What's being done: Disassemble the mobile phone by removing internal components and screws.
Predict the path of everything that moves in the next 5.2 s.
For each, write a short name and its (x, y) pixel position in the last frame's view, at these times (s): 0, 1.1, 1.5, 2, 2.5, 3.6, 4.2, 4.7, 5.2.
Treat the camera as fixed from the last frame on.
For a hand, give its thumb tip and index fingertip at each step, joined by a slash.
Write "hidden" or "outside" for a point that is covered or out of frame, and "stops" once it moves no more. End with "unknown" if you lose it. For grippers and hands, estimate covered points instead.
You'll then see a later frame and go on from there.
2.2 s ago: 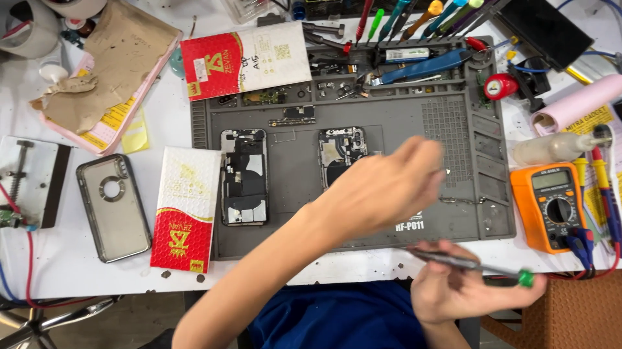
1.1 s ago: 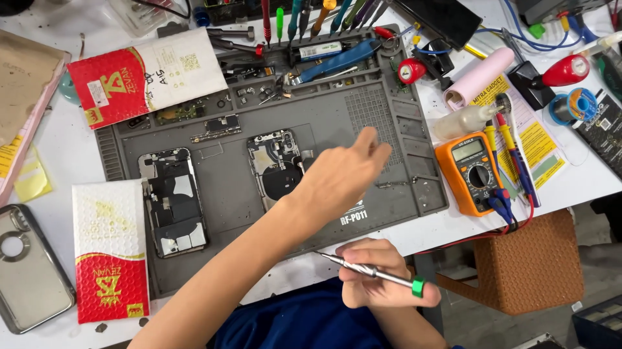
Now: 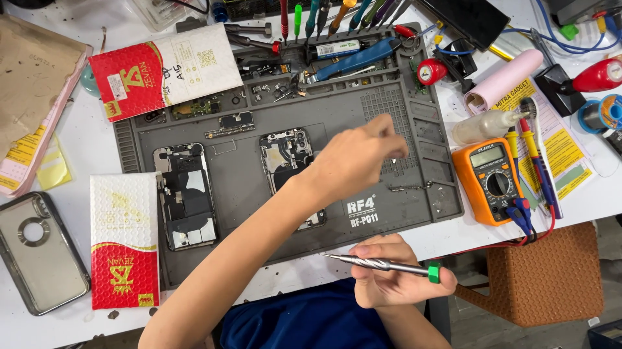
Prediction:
green-capped silver screwdriver: (387, 266) (383, 221) (371, 224) (355, 262) (446, 228) (388, 259) (373, 265) (407, 247) (404, 249)
left hand: (381, 152)/(396, 156) (281, 240)/(272, 229) (283, 241)/(274, 232) (303, 263)/(285, 227) (295, 280)/(239, 216) (283, 285)/(252, 242) (357, 187)/(344, 192) (338, 180)/(352, 144) (267, 257)/(176, 206)
right hand: (359, 265)/(441, 274) (368, 224)/(434, 206) (355, 227)/(416, 215) (334, 254)/(389, 279) (426, 221)/(499, 240) (380, 255)/(374, 248) (376, 254)/(355, 245) (385, 217)/(390, 188) (369, 226)/(415, 156)

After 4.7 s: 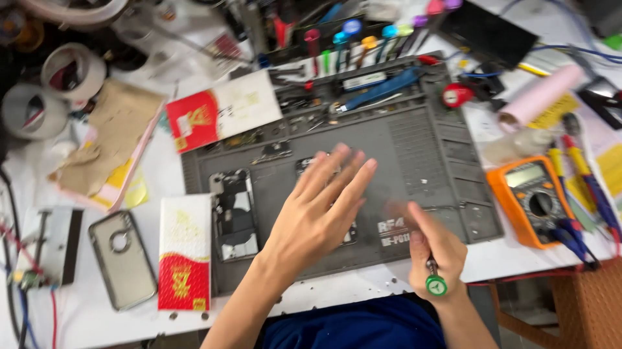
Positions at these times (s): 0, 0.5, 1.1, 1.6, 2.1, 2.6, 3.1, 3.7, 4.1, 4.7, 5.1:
green-capped silver screwdriver: (431, 267) (413, 264) (428, 307) (445, 299) (445, 290) (454, 271) (411, 247) (416, 216) (394, 255) (386, 228) (379, 229)
left hand: (361, 201)/(370, 169) (296, 270)/(222, 222) (345, 210)/(343, 206) (427, 184)/(422, 176) (420, 178)/(427, 171) (383, 188)/(382, 200) (323, 231)/(329, 246) (309, 242)/(311, 250) (321, 235)/(327, 243) (327, 232)/(337, 236) (328, 234)/(336, 235)
right hand: (410, 236)/(412, 208) (389, 244)/(429, 178) (413, 294)/(378, 256) (408, 279)/(379, 253) (419, 281)/(382, 257) (418, 228)/(422, 223) (396, 235)/(420, 211) (412, 212)/(459, 192) (383, 256)/(445, 230) (377, 226)/(451, 210) (375, 229)/(445, 208)

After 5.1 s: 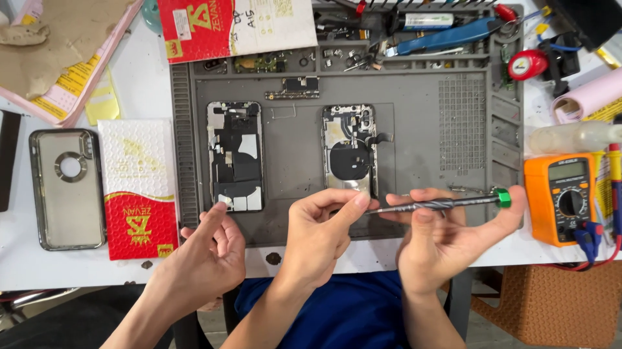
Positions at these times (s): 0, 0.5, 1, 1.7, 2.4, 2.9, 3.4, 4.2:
green-capped silver screwdriver: (442, 204) (562, 8) outside outside outside outside outside hidden
pink-capped silver screwdriver: outside outside outside outside outside (552, 28) (555, 103) (441, 170)
left hand: (362, 197)/(369, 200) (365, 203)/(372, 205) (360, 201)/(366, 208) (356, 202)/(360, 213) (353, 204)/(358, 213) (351, 203)/(358, 215) (351, 205)/(357, 214) (356, 196)/(360, 209)
right hand: (430, 203)/(515, 192) (529, 6)/outside outside outside outside unknown

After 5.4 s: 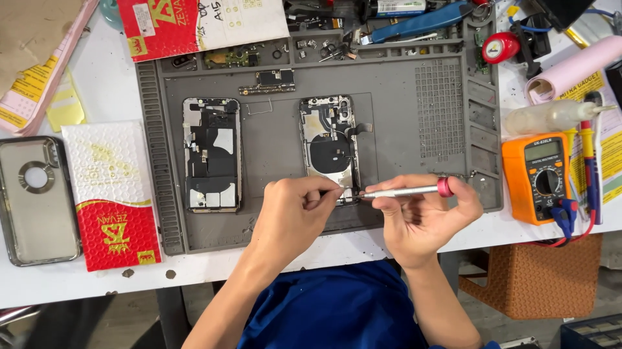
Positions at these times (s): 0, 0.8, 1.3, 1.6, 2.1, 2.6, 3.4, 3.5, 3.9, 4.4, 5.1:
pink-capped silver screwdriver: (408, 191) (409, 191) (387, 198) (383, 196) (380, 196) (371, 205) (363, 207) (365, 206) (364, 208) (376, 201) (384, 199)
left hand: (335, 192)/(340, 200) (336, 190)/(333, 207) (326, 190)/(336, 194) (327, 190)/(334, 195) (324, 191)/(335, 191) (323, 190)/(333, 190) (320, 191)/(330, 191) (320, 192)/(330, 191) (320, 191)/(331, 190) (320, 192)/(333, 190) (323, 204)/(324, 188)
right hand: (382, 190)/(443, 182) (387, 190)/(449, 183) (368, 198)/(421, 199) (369, 193)/(416, 194) (367, 191)/(408, 193) (361, 207)/(411, 207) (358, 211)/(388, 209) (365, 211)/(390, 208) (361, 213)/(390, 213) (377, 203)/(415, 202) (384, 198)/(428, 200)

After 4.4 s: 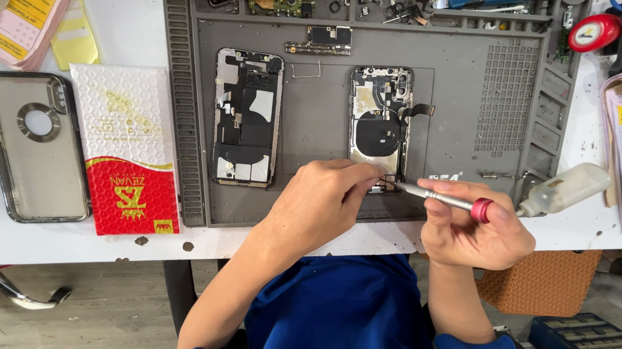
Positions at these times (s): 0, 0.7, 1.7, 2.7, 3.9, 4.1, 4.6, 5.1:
pink-capped silver screwdriver: (437, 197) (449, 196) (456, 205) (494, 240) (482, 226) (482, 225) (500, 217) (491, 216)
left hand: (369, 178)/(381, 177) (368, 191)/(373, 173) (389, 190)/(383, 190) (396, 233)/(394, 229) (399, 241)/(389, 228) (408, 257)/(396, 219) (369, 179)/(371, 186) (367, 169)/(364, 187)
right hand: (438, 199)/(497, 207) (448, 195)/(513, 207) (451, 205)/(522, 214) (462, 241)/(585, 245) (450, 232)/(555, 223) (453, 230)/(560, 221) (468, 209)/(578, 217) (456, 211)/(563, 210)

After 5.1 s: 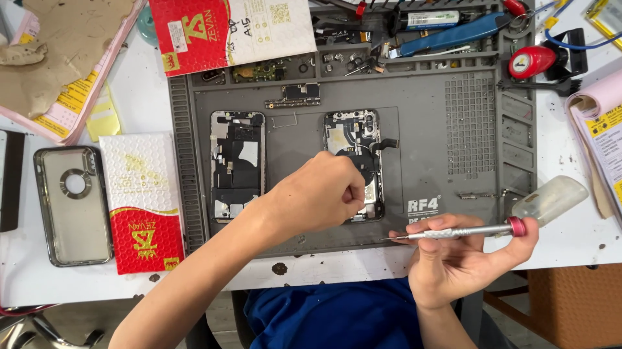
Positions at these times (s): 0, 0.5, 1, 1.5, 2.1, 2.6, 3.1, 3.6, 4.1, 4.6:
pink-capped silver screwdriver: (459, 233) (445, 238) (415, 234) (411, 229) (390, 228) (381, 228) (379, 234) (383, 234) stops
left hand: (347, 197)/(345, 214) (351, 198)/(342, 211) (347, 199)/(343, 211) (346, 198)/(344, 210) (349, 201)/(347, 212) (334, 199)/(337, 202) (345, 198)/(346, 213) (351, 199)/(354, 211) stops
right hand: (427, 230)/(523, 222) (416, 225)/(510, 244) (401, 222)/(455, 243) (391, 218)/(446, 236) (379, 231)/(417, 230) (390, 234)/(413, 242) (391, 255)/(408, 257) (390, 249)/(412, 252) (395, 250)/(412, 252) (388, 239)/(410, 245)

